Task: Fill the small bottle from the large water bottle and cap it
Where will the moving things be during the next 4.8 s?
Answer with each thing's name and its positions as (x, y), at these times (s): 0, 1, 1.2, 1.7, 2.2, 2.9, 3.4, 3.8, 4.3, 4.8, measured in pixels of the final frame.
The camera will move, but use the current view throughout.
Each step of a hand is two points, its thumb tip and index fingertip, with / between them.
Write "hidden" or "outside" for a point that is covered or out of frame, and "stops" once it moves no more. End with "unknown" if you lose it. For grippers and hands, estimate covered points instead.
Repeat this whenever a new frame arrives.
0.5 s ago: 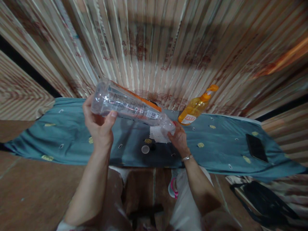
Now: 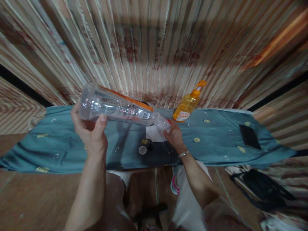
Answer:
large clear bottle with orange label: (117, 107) (117, 107) (117, 106) (117, 106) (118, 106) (127, 107) (119, 108) (116, 109) (118, 105) (119, 101)
left hand: (108, 118)/(87, 102) (108, 117)/(91, 101) (107, 116)/(90, 101) (107, 116)/(89, 102) (108, 117)/(88, 103) (117, 118)/(96, 101) (105, 116)/(95, 111) (102, 118)/(90, 113) (103, 113)/(89, 103) (103, 110)/(91, 100)

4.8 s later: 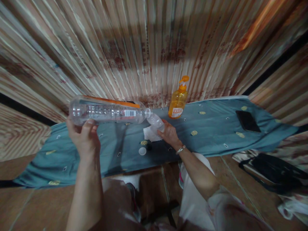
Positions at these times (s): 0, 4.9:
large clear bottle with orange label: (108, 111) (112, 100)
left hand: (94, 122)/(82, 114) (100, 108)/(78, 93)

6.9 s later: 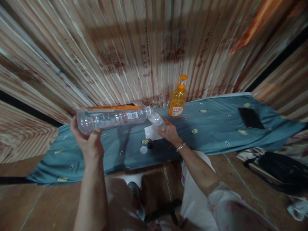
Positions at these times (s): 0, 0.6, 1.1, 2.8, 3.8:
large clear bottle with orange label: (114, 117) (126, 130) (134, 133) (122, 127) (121, 127)
left hand: (102, 130)/(80, 116) (122, 144)/(109, 136) (134, 150)/(123, 142) (132, 138)/(121, 132) (159, 135)/(151, 126)
right hand: (159, 128)/(161, 120) (159, 128)/(162, 119) (160, 129)/(163, 119) (160, 128)/(164, 120) (153, 132)/(160, 118)

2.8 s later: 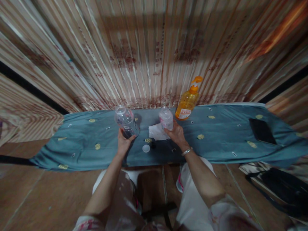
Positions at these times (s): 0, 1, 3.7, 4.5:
small clear bottle with pink label: (167, 120) (159, 123) (157, 122) hidden
white paper tissue: (158, 132) hidden (165, 117) (154, 116)
left hand: (135, 135)/(125, 128) (163, 136)/(155, 125) (162, 131)/(156, 119) unknown
right hand: (165, 129)/(169, 120) (157, 131)/(166, 118) (169, 117)/(169, 115) (154, 130)/(152, 132)

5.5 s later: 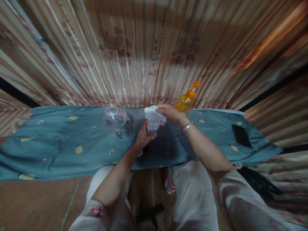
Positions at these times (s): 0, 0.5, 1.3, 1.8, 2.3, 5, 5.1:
white paper tissue: (155, 113) (159, 121) (164, 131) (162, 136) stops
black bottle cap: hidden hidden hidden hidden (161, 137) (155, 112) (155, 112)
left hand: (156, 135)/(150, 121) (157, 135)/(139, 117) (156, 134)/(150, 121) stops

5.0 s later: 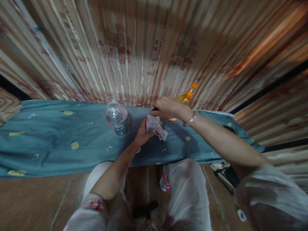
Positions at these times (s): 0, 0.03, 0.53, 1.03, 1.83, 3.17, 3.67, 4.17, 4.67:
small clear bottle with pink label: (152, 123) (152, 123) (152, 123) (152, 123) (152, 123) (151, 124) (168, 129) (182, 124) (181, 120)
black bottle cap: (155, 110) (155, 110) (155, 111) (155, 111) (155, 111) (155, 113) (175, 111) (186, 110) (187, 108)
right hand: (151, 114)/(156, 111) (152, 115)/(156, 111) (153, 116)/(155, 111) (152, 116)/(155, 110) (151, 115)/(155, 111) (148, 122)/(153, 115) (168, 126)/(169, 118) (182, 123)/(181, 113) (185, 119)/(183, 110)

